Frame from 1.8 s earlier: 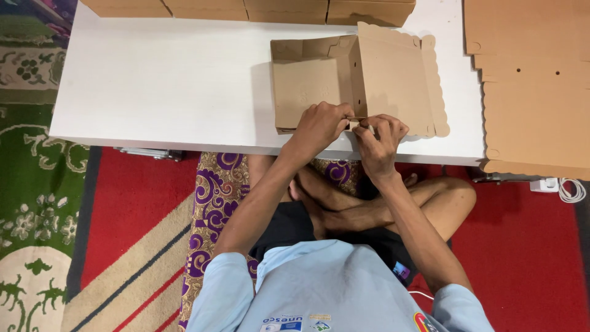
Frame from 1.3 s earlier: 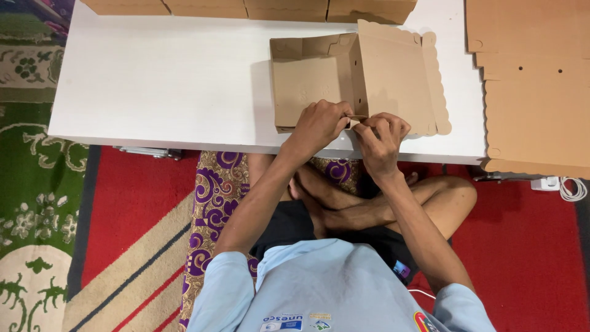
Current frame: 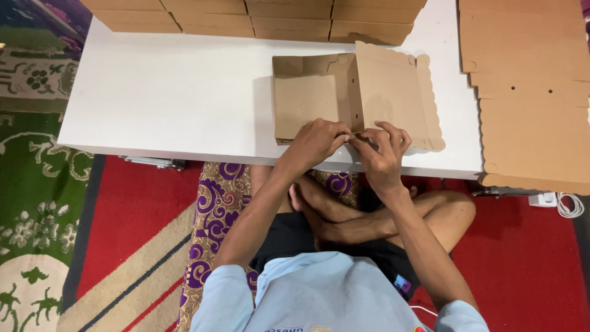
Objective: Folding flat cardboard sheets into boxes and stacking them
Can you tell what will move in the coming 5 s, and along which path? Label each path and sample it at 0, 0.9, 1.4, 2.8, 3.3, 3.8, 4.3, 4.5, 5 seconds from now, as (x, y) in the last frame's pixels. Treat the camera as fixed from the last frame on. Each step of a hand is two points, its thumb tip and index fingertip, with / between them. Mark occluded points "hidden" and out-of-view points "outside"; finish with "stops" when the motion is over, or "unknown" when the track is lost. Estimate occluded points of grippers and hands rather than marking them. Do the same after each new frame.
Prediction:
brown cardboard box with scalloped lid: (354, 98) (348, 101) (350, 101) (350, 96) (349, 104) (347, 104) (322, 98) (318, 96) (315, 92)
left hand: (345, 138)/(347, 138) (341, 146)/(343, 138) (342, 142)/(341, 143) (334, 138)/(342, 137) (333, 143)/(337, 139) (332, 142)/(333, 141) (333, 150)/(341, 121) (361, 145)/(359, 144) (360, 138)/(361, 136)
right hand: (352, 135)/(355, 144) (352, 137)/(356, 136) (356, 138)/(348, 138) (357, 129)/(355, 136) (353, 143)/(350, 140) (350, 140)/(344, 141) (405, 151)/(403, 151) (406, 146)/(410, 139) (387, 145)/(415, 111)

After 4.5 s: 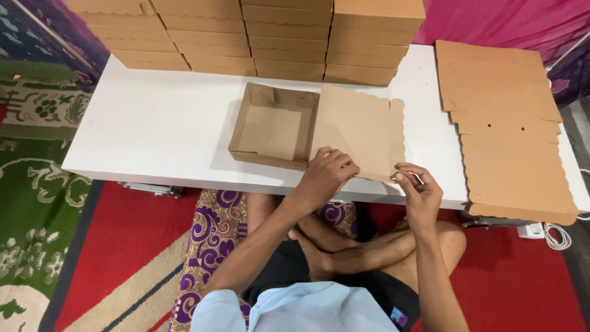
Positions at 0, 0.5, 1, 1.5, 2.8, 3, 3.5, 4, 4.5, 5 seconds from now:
brown cardboard box with scalloped lid: (316, 129) (314, 126) (315, 124) (312, 125) (305, 125) (303, 124) (303, 123) (302, 123) (299, 124) (297, 126)
left hand: (355, 174)/(354, 173) (355, 168)/(355, 166) (355, 163)/(358, 160) (356, 163)/(357, 160) (371, 158)/(370, 163) (371, 158)/(369, 162) (370, 163)/(371, 163) (368, 167)/(369, 168) (366, 171)/(365, 171) (360, 176)/(356, 175)
right hand: (397, 176)/(400, 169) (380, 174)/(404, 144) (405, 163)/(406, 153) (401, 164)/(397, 152) (380, 166)/(379, 171) (377, 166)/(374, 170) (376, 168)/(374, 171) (377, 166)/(374, 169) (370, 171)/(372, 171) (364, 175)/(369, 177)

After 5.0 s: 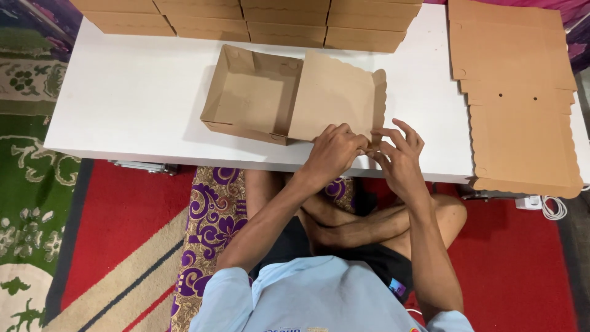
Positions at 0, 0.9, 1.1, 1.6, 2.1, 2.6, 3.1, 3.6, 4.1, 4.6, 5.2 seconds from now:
brown cardboard box with scalloped lid: (296, 99) (290, 99) (301, 110) (329, 120) (367, 127) (354, 120) (392, 108) (396, 84) stops
left hand: (363, 153)/(359, 152) (356, 157)/(352, 156) (360, 175)/(358, 175) (359, 202)/(355, 201) (313, 194)/(315, 193) (284, 128)/(304, 111) (338, 116)/(355, 96) (321, 139)/(323, 133) (328, 125)/(334, 120) (330, 128)/(336, 125) (331, 128)/(336, 127)
right hand: (367, 152)/(373, 154) (400, 128)/(405, 105) (404, 106)/(405, 95) (406, 132)/(411, 123) (427, 183)/(423, 165) (369, 199)/(364, 188) (342, 172)/(345, 164) (340, 138)/(343, 138) (334, 137)/(349, 134) (338, 131)/(352, 133) (341, 129)/(354, 133)

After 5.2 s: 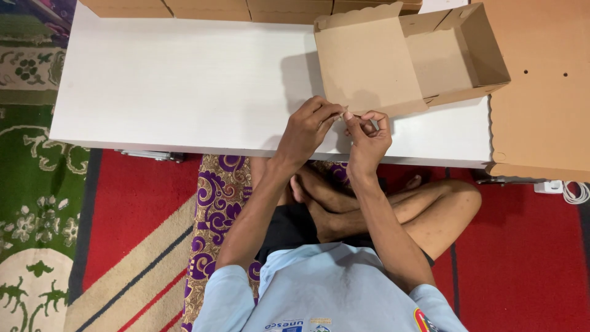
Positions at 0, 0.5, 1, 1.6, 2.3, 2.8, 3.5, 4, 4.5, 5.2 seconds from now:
brown cardboard box with scalloped lid: (410, 60) (406, 62) (404, 61) (403, 63) (400, 66) (399, 66) (398, 72) (366, 94) (351, 105) (339, 95)
left hand: (338, 114)/(343, 112) (339, 122)/(342, 118) (322, 112)/(323, 113) (333, 128)/(328, 123) (326, 121)/(325, 123) (321, 128)/(320, 128) (311, 136)/(313, 134) (281, 87)/(289, 66) (272, 72)/(284, 70) (349, 145)/(346, 142)
right hand: (348, 114)/(363, 119) (345, 122)/(347, 118) (340, 114)/(342, 120) (337, 120)/(343, 119) (337, 120)/(335, 121) (332, 121)/(333, 125) (325, 131)/(326, 127) (372, 141)/(372, 137) (354, 147)/(354, 146) (399, 159)/(404, 145)

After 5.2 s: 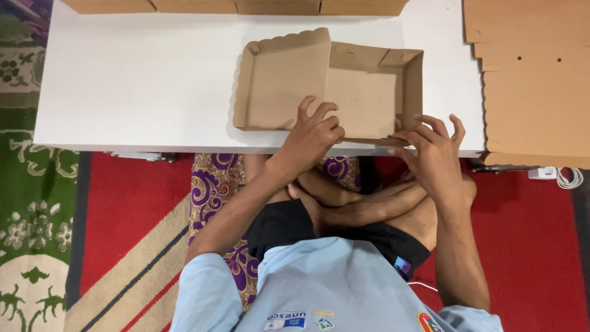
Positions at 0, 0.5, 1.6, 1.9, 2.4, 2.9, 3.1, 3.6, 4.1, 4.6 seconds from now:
brown cardboard box with scalloped lid: (328, 89) (325, 88) (318, 94) (319, 88) (320, 89) (315, 92) (316, 87) (324, 92) (329, 99) (321, 101)
left hand: (341, 139)/(337, 137) (331, 137)/(329, 131) (320, 54)/(333, 59) (353, 81)/(354, 53) (330, 140)/(333, 130) (237, 122)/(221, 120) (235, 114)/(222, 110) (302, 130)/(263, 85) (332, 156)/(318, 131) (291, 109)/(263, 86)
right hand: (392, 152)/(396, 138) (398, 145)/(399, 143) (408, 58)/(408, 63) (394, 92)/(399, 79) (384, 146)/(390, 146) (395, 127)/(398, 110) (392, 127)/(397, 109) (373, 135)/(374, 115) (394, 86)/(399, 68) (376, 123)/(377, 107)

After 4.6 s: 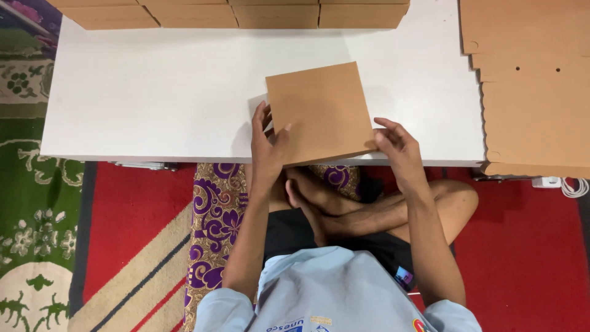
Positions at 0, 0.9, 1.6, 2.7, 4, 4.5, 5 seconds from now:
brown cardboard box with scalloped lid: (320, 113) (328, 116) (335, 114) (340, 114) (340, 110) stops
left hand: (289, 122)/(262, 100) (290, 133)/(272, 111) (293, 103)/(296, 75) (334, 160)/(316, 122) (277, 142)/(277, 128) (302, 94)/(305, 67) (304, 94)/(307, 68)
right hand: (374, 135)/(376, 119) (373, 132)/(382, 112) (370, 96)/(370, 74) (351, 141)/(367, 116) (403, 142)/(409, 122) (385, 93)/(386, 70) (350, 158)/(380, 113)

